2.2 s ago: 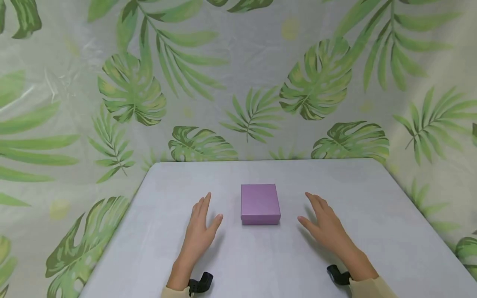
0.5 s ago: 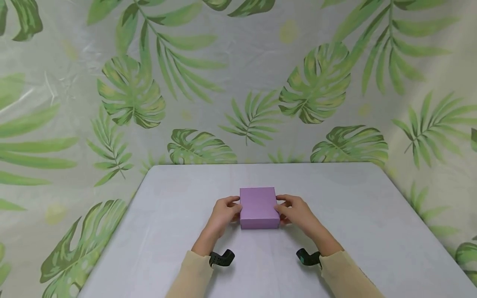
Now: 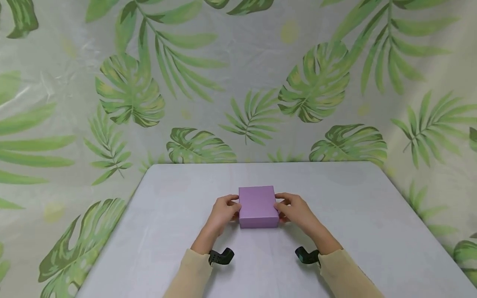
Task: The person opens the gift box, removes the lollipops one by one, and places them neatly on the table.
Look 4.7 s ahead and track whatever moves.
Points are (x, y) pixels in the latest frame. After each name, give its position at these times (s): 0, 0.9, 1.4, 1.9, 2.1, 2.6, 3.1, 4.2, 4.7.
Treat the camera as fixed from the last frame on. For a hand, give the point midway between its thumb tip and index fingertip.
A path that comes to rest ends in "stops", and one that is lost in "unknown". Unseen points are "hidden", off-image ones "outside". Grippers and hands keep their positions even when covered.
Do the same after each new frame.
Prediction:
purple box lid: (258, 203) (258, 198) (256, 189) (253, 183) (249, 188) (232, 191) (215, 194) (198, 210) (197, 209)
left hand: (243, 200) (242, 192) (241, 183) (234, 181) (229, 185) (215, 189) (198, 194) (185, 206) (182, 205)
right hand: (277, 199) (278, 193) (278, 185) (277, 185) (272, 186) (256, 188) (238, 192) (212, 213) (210, 214)

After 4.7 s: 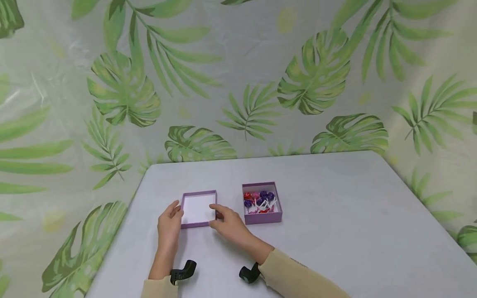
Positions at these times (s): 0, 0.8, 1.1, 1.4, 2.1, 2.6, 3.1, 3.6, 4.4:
left hand: (184, 205) (192, 193) (207, 193) (225, 195) (244, 200) (249, 202) stops
right hand: (213, 213) (218, 203) (228, 197) (240, 191) (254, 198) (258, 201) (258, 204) (259, 209) (262, 188)

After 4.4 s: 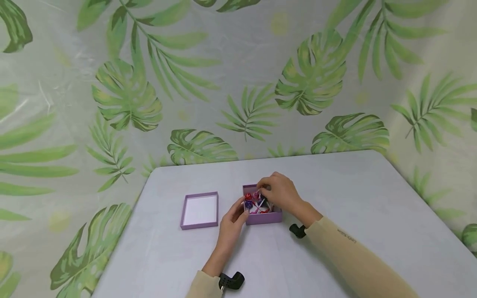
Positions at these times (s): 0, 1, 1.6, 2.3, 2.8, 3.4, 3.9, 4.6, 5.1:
pink lollipop: (256, 195) (260, 184) (273, 180) (285, 184) (285, 193) stops
right hand: (262, 188) (271, 179) (285, 176) (298, 177) (298, 185) (298, 191) stops

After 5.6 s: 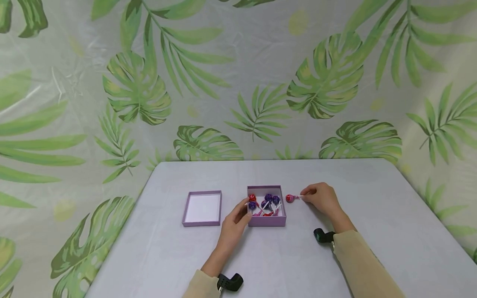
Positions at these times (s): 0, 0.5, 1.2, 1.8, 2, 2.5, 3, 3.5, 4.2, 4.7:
right hand: (304, 195) (305, 193) (303, 187) (281, 192) (277, 195) (272, 199) (270, 201) (270, 203) (266, 207) (265, 210)

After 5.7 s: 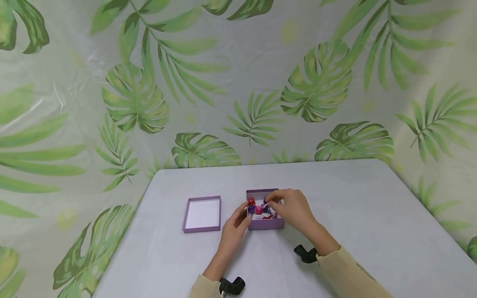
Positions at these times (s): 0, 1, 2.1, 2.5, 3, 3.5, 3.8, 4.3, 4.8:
pink lollipop: (259, 209) (272, 199) (288, 198) (289, 199) (288, 202) (288, 205) (290, 206) stops
right hand: (271, 202) (286, 191) (305, 187) (305, 190) (302, 195) (303, 198) (304, 200) (306, 203) (307, 206)

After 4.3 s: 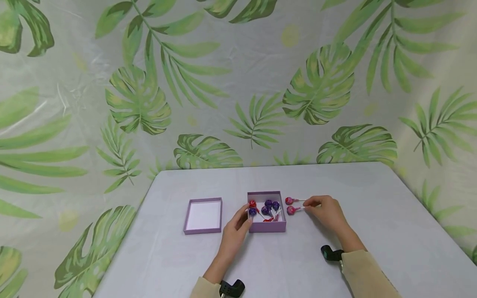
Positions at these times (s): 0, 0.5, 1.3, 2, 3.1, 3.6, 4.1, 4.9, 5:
right hand: (308, 205) (309, 209) (307, 207) (307, 199) (275, 210) (272, 216) (273, 217) (275, 198) (276, 198)

